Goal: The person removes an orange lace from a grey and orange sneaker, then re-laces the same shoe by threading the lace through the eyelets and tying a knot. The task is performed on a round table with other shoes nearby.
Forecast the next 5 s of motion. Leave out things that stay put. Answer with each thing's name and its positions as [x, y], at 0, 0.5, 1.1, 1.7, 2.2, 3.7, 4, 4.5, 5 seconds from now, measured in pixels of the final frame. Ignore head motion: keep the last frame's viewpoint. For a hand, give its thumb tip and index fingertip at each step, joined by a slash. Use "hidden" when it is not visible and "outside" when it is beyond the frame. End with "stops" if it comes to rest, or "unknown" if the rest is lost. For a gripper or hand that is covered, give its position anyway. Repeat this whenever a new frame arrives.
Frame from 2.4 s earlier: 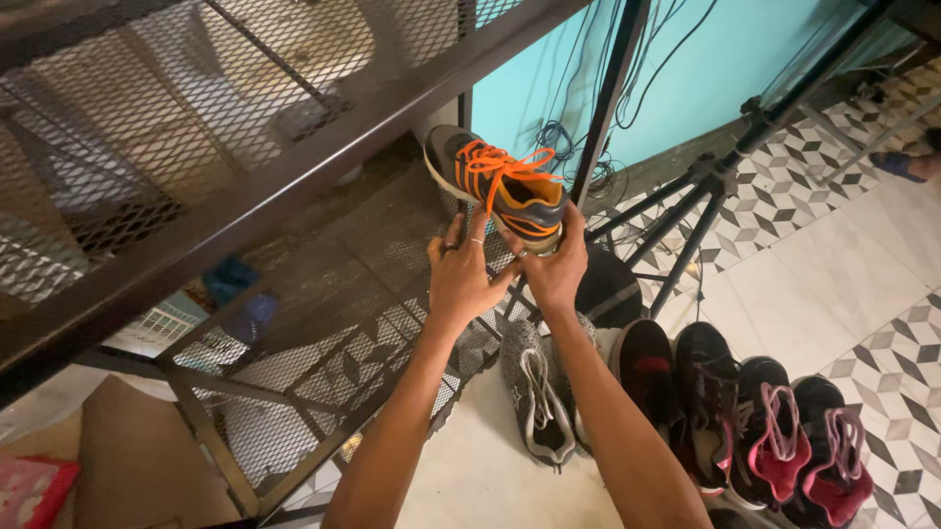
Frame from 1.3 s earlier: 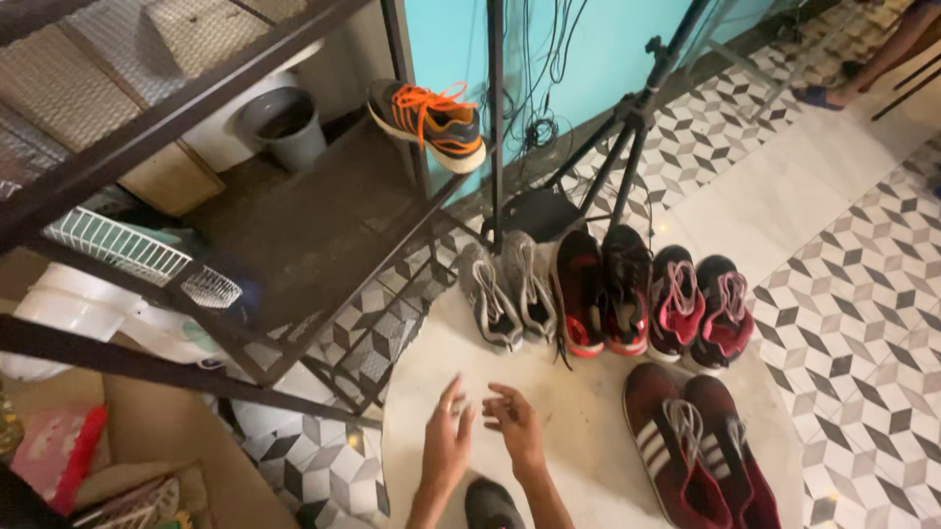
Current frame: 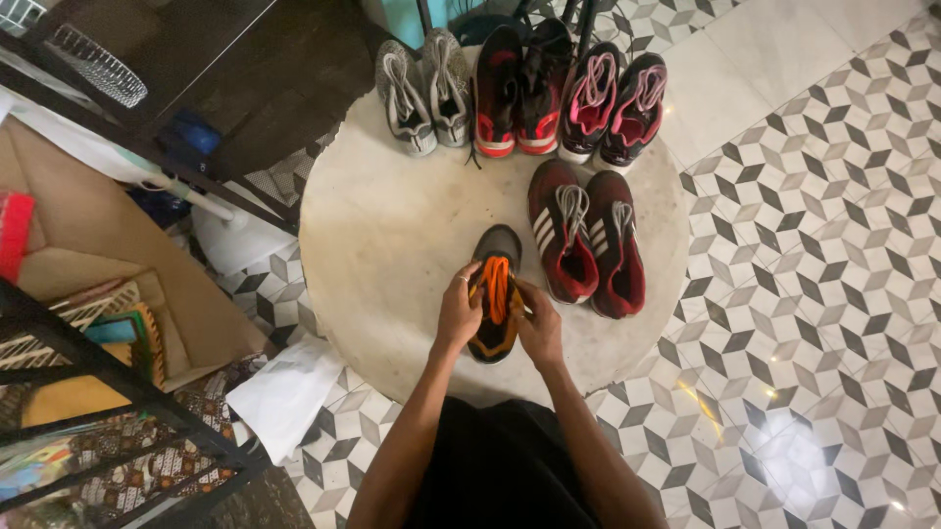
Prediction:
orange shoelace: [497, 287] [497, 287] [497, 272] [494, 273] [518, 284] [547, 321] [548, 322] [417, 190] [508, 284]
left hand: [481, 285]/[477, 259] [494, 292]/[482, 263] [499, 292]/[489, 280] [497, 273]/[490, 273] [517, 280]/[520, 276] [518, 313]/[522, 306] [520, 347]/[523, 340] [214, 109]/[208, 100] [530, 338]/[531, 337]
right hand: [514, 303]/[519, 278] [515, 300]/[523, 277] [514, 306]/[518, 285] [514, 302]/[515, 283] [525, 309]/[523, 277] [566, 303]/[557, 301] [568, 301]/[557, 306] [641, 315]/[623, 322] [539, 329]/[534, 343]

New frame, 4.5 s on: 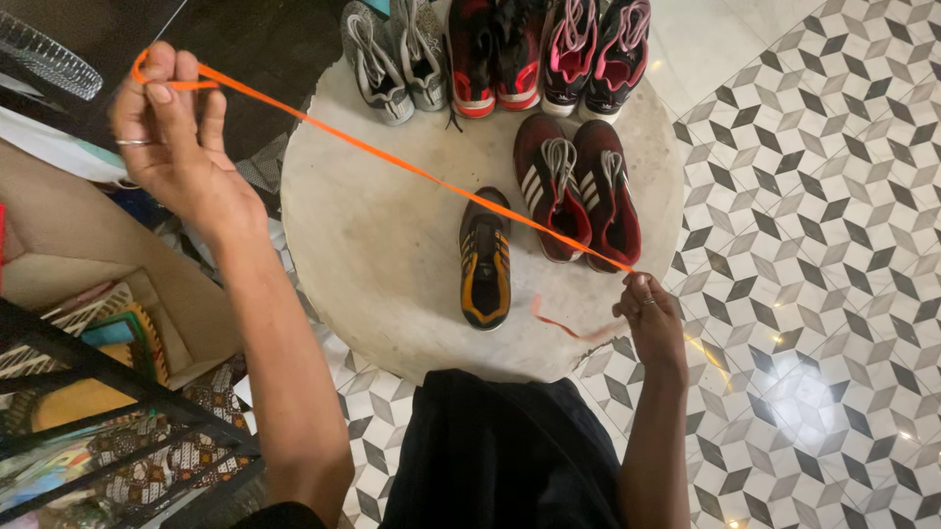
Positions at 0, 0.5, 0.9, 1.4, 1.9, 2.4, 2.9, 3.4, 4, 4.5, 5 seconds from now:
grey and orange sneaker, unlaced: [485, 259] [485, 259] [485, 259] [485, 259] [483, 245] [484, 240] [481, 242] [481, 243] [483, 251] [490, 251] [489, 246]
orange shoelace: [394, 160] [500, 252] [459, 186] [418, 191] stops
left hand: [168, 87]/[163, 78] [525, 306]/[527, 305] [418, 162]/[419, 151] [457, 236]/[455, 232] [467, 230]/[457, 224] [472, 228]/[466, 223] [472, 236]/[470, 227] [477, 242]/[464, 223] [482, 246]/[460, 230] [490, 247]/[494, 225] [494, 243]/[489, 237]
right hand: [639, 275]/[621, 283] [535, 296]/[531, 311] [553, 284]/[536, 288] [532, 266]/[527, 246] [491, 246]/[490, 232] [490, 245]/[492, 233] [486, 245]/[488, 233] [489, 239]/[493, 235] [500, 241]/[502, 240] [512, 240]/[508, 242] [523, 233]/[524, 212]

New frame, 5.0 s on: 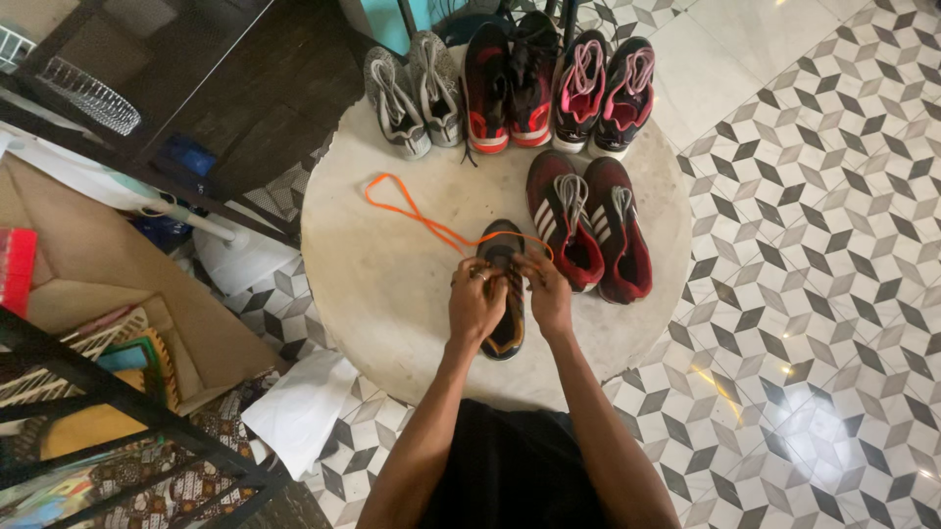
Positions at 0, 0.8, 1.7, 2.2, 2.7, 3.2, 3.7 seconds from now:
right hand: [530, 268]/[532, 248] [521, 269]/[528, 259] [518, 267]/[523, 260] [515, 268]/[519, 262] [507, 275]/[523, 252] stops

